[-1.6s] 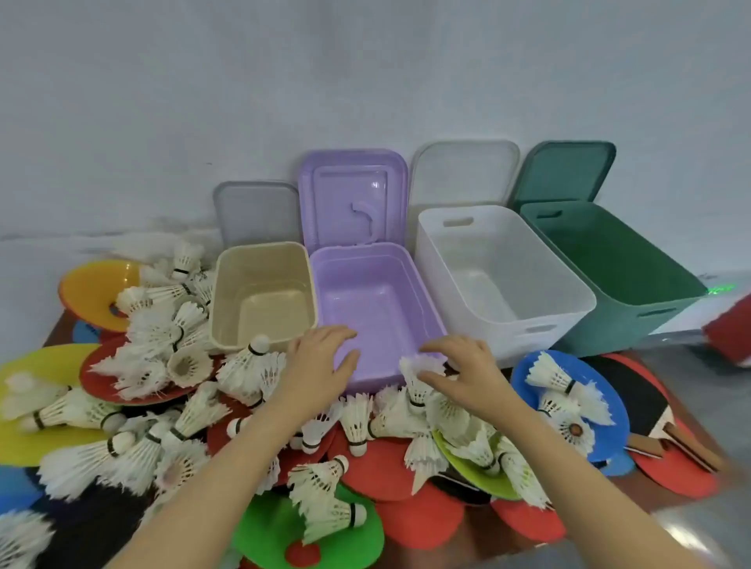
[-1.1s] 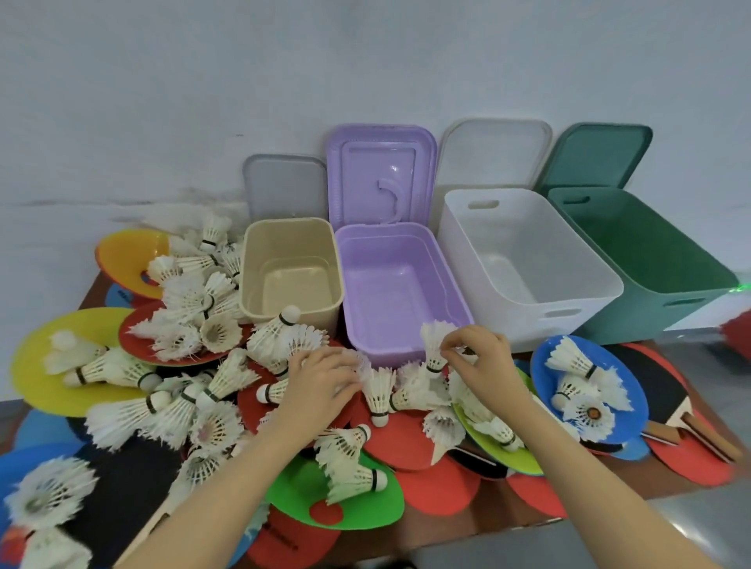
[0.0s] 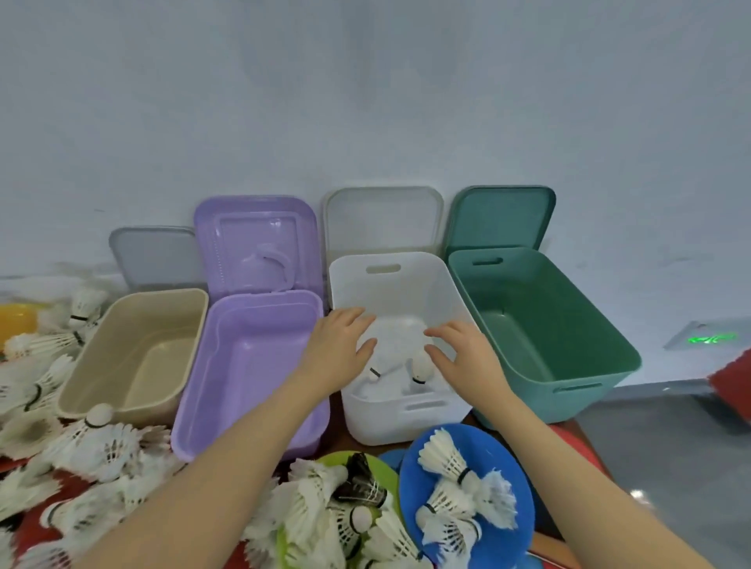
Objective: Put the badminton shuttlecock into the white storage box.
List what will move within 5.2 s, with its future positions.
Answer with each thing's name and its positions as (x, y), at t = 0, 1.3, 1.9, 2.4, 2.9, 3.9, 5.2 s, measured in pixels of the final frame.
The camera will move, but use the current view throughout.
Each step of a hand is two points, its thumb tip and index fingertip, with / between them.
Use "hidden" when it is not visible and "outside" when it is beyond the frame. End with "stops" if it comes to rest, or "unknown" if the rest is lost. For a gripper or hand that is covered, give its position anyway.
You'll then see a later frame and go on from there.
white shuttlecock: (446, 458) (422, 459) (439, 333) hidden hidden hidden hidden
white shuttlecock: hidden (305, 478) (386, 348) hidden hidden hidden hidden
white shuttlecock: (452, 537) (452, 537) (452, 537) (452, 537) (455, 548) (466, 481) hidden
white shuttlecock: outside outside outside outside outside (397, 460) hidden
left hand: (373, 334)/(371, 308) (308, 499)/(303, 458) (390, 346)/(381, 291) (349, 469)/(350, 432) outside/(416, 547) (385, 453)/(385, 446) (457, 489)/(456, 448)
right hand: (428, 346)/(426, 334) (406, 469)/(412, 431) (442, 335)/(447, 297) (437, 484)/(433, 446) (475, 537)/(469, 531) (486, 456)/(478, 449) (488, 522)/(490, 452)

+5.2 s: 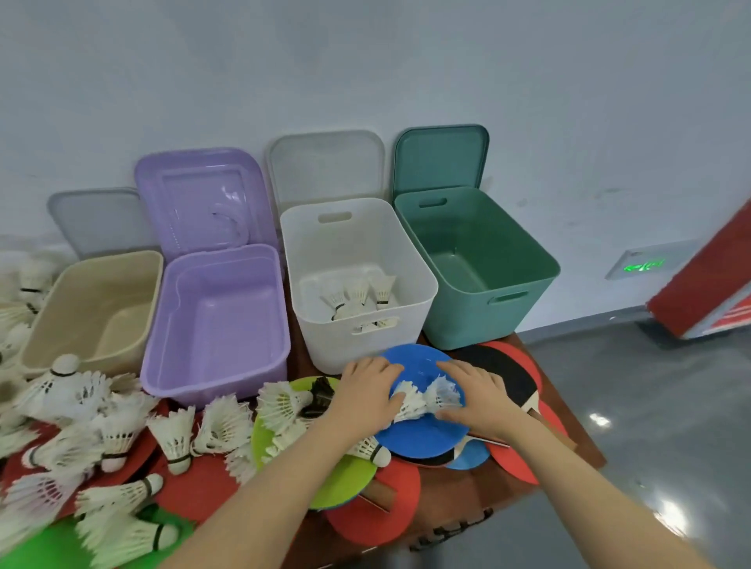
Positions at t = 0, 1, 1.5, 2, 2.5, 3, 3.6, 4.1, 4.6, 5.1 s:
white shuttlecock: (408, 401) (383, 295) hidden hidden hidden hidden hidden hidden hidden hidden
white shuttlecock: (442, 395) (440, 290) hidden hidden hidden hidden hidden hidden hidden hidden
white shuttlecock: (370, 451) (370, 451) (370, 451) (370, 451) (355, 438) (351, 439) (375, 341) (373, 293) hidden hidden
white shuttlecock: (298, 455) (298, 455) (298, 455) (298, 455) (309, 454) (312, 453) (321, 348) (323, 303) hidden hidden
left hand: (404, 385)/(404, 355) (390, 307)/(380, 266) (338, 267)/(322, 226) (303, 365)/(298, 340) (309, 480)/(306, 442) (310, 478)/(309, 437) (316, 361)/(308, 324) (324, 272)/(305, 236) (291, 358)/(292, 336) (291, 424)/(283, 410)
right hand: (434, 411)/(436, 359) (434, 304)/(443, 266) (391, 271)/(401, 238) (358, 371)/(358, 345) (354, 451)/(354, 415) (359, 461)/(357, 435) (376, 357)/(382, 321) (378, 271)/(382, 245) (343, 375)/(345, 351) (344, 425)/(340, 412)

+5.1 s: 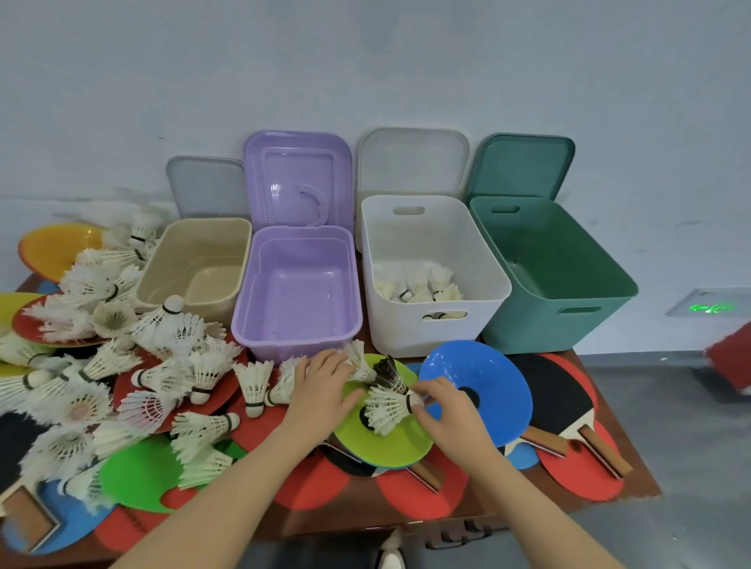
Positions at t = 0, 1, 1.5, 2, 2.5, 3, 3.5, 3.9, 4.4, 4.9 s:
white shuttlecock: (388, 408) (449, 236) hidden hidden hidden hidden hidden hidden hidden hidden
white shuttlecock: (357, 363) (413, 231) hidden hidden hidden hidden hidden hidden hidden hidden
black shuttlecock: (391, 377) (391, 377) (391, 377) (373, 405) (376, 399) (393, 348) (452, 253) (448, 269) (448, 280) (448, 280)
white shuttlecock: (287, 379) hidden hidden hidden (305, 382) (305, 330) (406, 225) (422, 239) hidden hidden
left hand: (360, 391)/(351, 378) (413, 235)/(411, 240) (392, 264)/(385, 256) (305, 353)/(306, 340) (314, 391)/(312, 343) (311, 345)/(298, 305) (401, 232)/(404, 196) (397, 233)/(400, 201) (322, 275)/(325, 257) (237, 372)/(251, 353)
right hand: (411, 401)/(406, 388) (474, 250)/(468, 237) (447, 281)/(443, 268) (367, 407)/(378, 351) (363, 401)/(377, 358) (372, 364)/(390, 321) (442, 253)/(457, 218) (443, 243)/(455, 214) (372, 290)/(372, 284) (270, 411)/(293, 350)

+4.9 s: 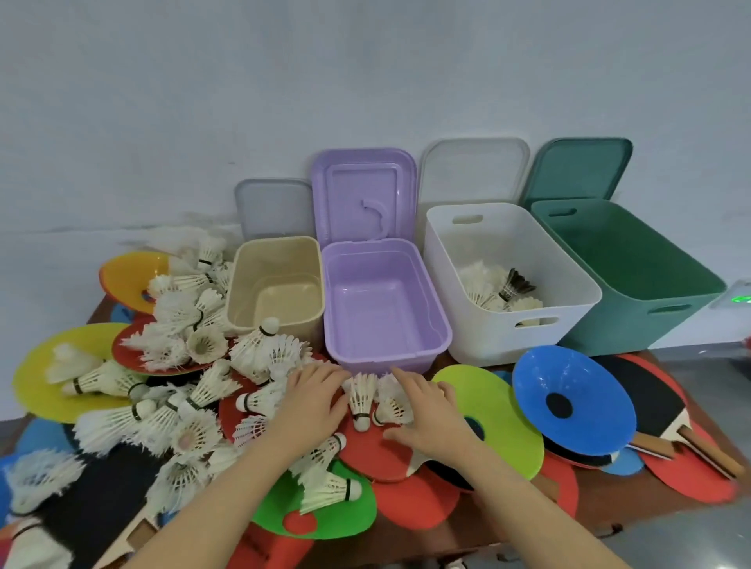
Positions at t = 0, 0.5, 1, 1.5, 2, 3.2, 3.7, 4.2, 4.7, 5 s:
white shuttlecock: (392, 405) (399, 411) (437, 365) (531, 260) hidden hidden hidden hidden hidden hidden
white shuttlecock: (319, 455) (326, 451) (357, 373) (492, 242) hidden hidden hidden hidden hidden hidden
white shuttlecock: (360, 399) (360, 399) (360, 399) (360, 399) (360, 399) (360, 397) (352, 367) (445, 259) hidden hidden
white shuttlecock: (415, 434) (415, 434) (415, 434) (415, 434) (415, 434) (403, 426) (412, 412) (498, 289) hidden hidden
left hand: (353, 391)/(354, 371) (333, 466)/(325, 447) (361, 381)/(361, 361) (475, 264)/(481, 244) (464, 263)/(464, 247) (358, 394)/(355, 364) (355, 382)/(356, 379) (447, 265)/(444, 262) (471, 265)/(466, 254) (433, 275)/(428, 269)
right hand: (381, 428)/(391, 365) (380, 423)/(395, 383) (420, 383)/(439, 341) (527, 267)/(546, 232) (514, 277)/(516, 254) (408, 403)/(405, 409) (415, 392)/(413, 394) (511, 273)/(508, 272) (530, 260)/(527, 254) (499, 280)/(491, 279)

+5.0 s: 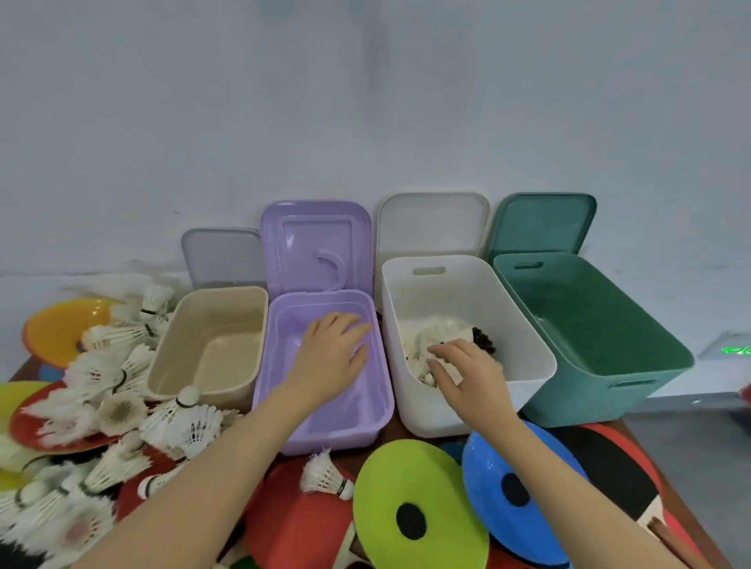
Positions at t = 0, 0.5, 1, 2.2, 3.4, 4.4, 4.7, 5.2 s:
white shuttlecock: (325, 476) (321, 473) (322, 483) (472, 325) hidden hidden hidden hidden
white shuttlecock: (199, 429) (200, 433) (200, 436) (398, 311) hidden hidden hidden hidden
white shuttlecock: outside outside outside outside outside outside outside (333, 444)
white shuttlecock: (108, 561) (108, 561) (108, 561) (108, 561) (108, 561) (136, 556) (93, 564) (234, 423)
left hand: (363, 348)/(363, 338) (222, 465)/(231, 440) (194, 476)/(198, 452) (397, 318)/(396, 320) (211, 434)/(226, 417) (171, 558)/(178, 485) (145, 554)/(160, 497) (270, 423)/(273, 376)
right hand: (432, 358)/(428, 353) (300, 487)/(315, 461) (291, 508)/(303, 465) (457, 335)/(468, 306) (281, 464)/(289, 438) outside outside (322, 468)/(339, 437)

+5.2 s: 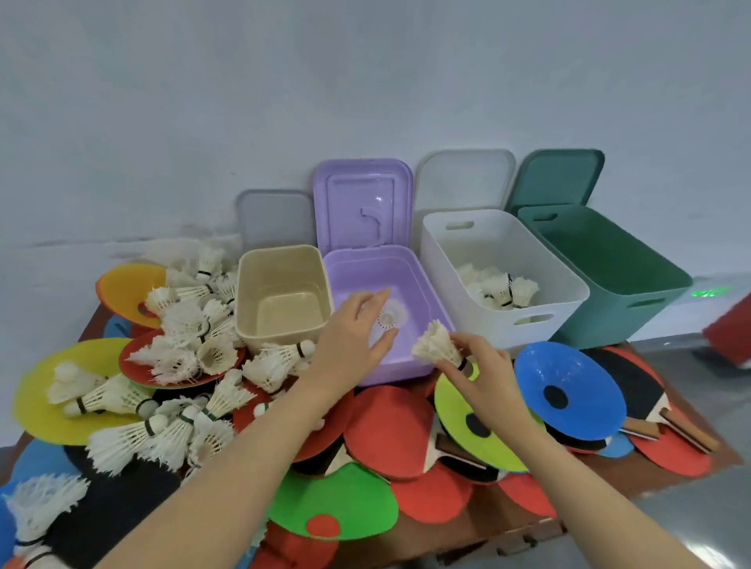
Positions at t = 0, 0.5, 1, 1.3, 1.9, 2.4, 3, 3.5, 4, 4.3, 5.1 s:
white shuttlecock: (439, 346) (523, 269) hidden hidden hidden hidden hidden hidden hidden hidden hidden
white shuttlecock: (388, 317) (495, 258) hidden hidden hidden hidden hidden hidden hidden hidden hidden
white shuttlecock: (282, 359) (282, 359) (282, 359) (282, 359) (282, 359) (301, 367) (368, 278) (505, 244) hidden hidden hidden
white shuttlecock: hidden hidden hidden hidden (326, 369) (323, 362) (412, 292) (521, 250) hidden hidden hidden
left hand: (395, 328)/(384, 295) (497, 265)/(482, 236) (456, 260)/(445, 240) (375, 291)/(367, 286) (277, 361)/(289, 333) (292, 381)/(295, 358) (370, 287)/(366, 268) (501, 254)/(498, 241) (470, 261)/(465, 244) (415, 280)/(407, 275) (292, 412)/(293, 381)
right hand: (436, 362)/(446, 339) (525, 277)/(524, 259) (492, 278)/(486, 266) (423, 300)/(417, 291) (331, 384)/(333, 368) (337, 372)/(335, 374) (428, 297)/(426, 296) (533, 247)/(532, 247) (505, 276)/(500, 268) (466, 285)/(459, 283) (347, 387)/(338, 380)

